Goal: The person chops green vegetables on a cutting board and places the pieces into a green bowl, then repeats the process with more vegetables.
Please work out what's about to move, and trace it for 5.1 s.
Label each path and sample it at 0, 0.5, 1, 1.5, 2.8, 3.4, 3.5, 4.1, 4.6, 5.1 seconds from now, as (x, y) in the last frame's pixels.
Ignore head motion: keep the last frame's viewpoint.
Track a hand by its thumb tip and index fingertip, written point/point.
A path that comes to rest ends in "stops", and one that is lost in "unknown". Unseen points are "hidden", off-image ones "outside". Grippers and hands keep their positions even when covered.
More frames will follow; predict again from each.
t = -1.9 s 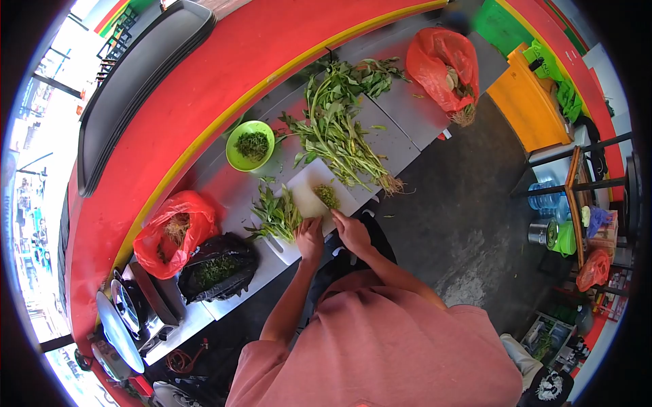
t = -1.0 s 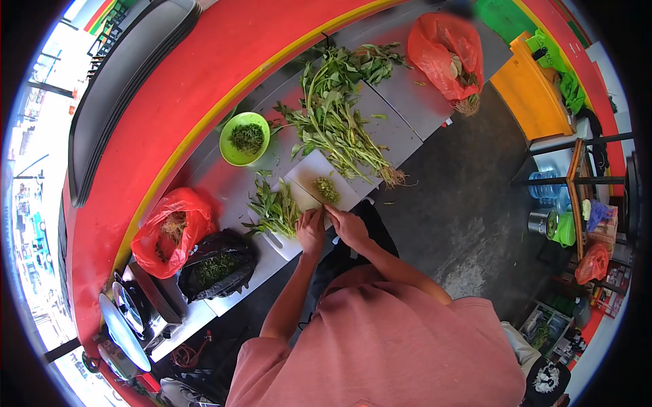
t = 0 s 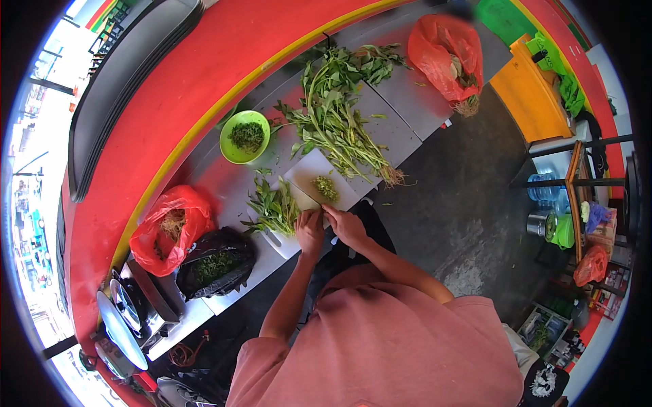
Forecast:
right hand: (327, 213)/(324, 202) (327, 216)/(324, 204) (328, 218)/(325, 205) (328, 219)/(326, 207) (332, 225)/(329, 212) (332, 226)/(330, 214) (328, 222)/(327, 211) (335, 222)/(333, 212) stops

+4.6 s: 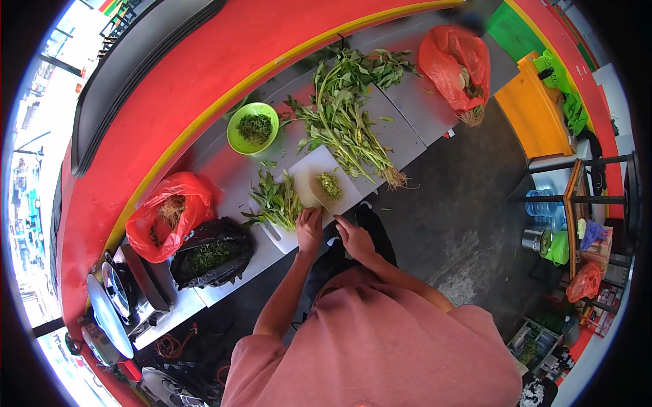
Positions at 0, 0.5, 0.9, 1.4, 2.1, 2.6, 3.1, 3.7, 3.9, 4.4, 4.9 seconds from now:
right hand: (338, 224)/(336, 213) (336, 222)/(336, 214) (329, 217)/(328, 206) (328, 217)/(328, 206) (329, 217)/(328, 205) (328, 217)/(327, 206) (325, 216)/(324, 204) (329, 216)/(328, 204) (335, 209)/(334, 198) (333, 217)/(331, 206) (331, 217)/(330, 205)

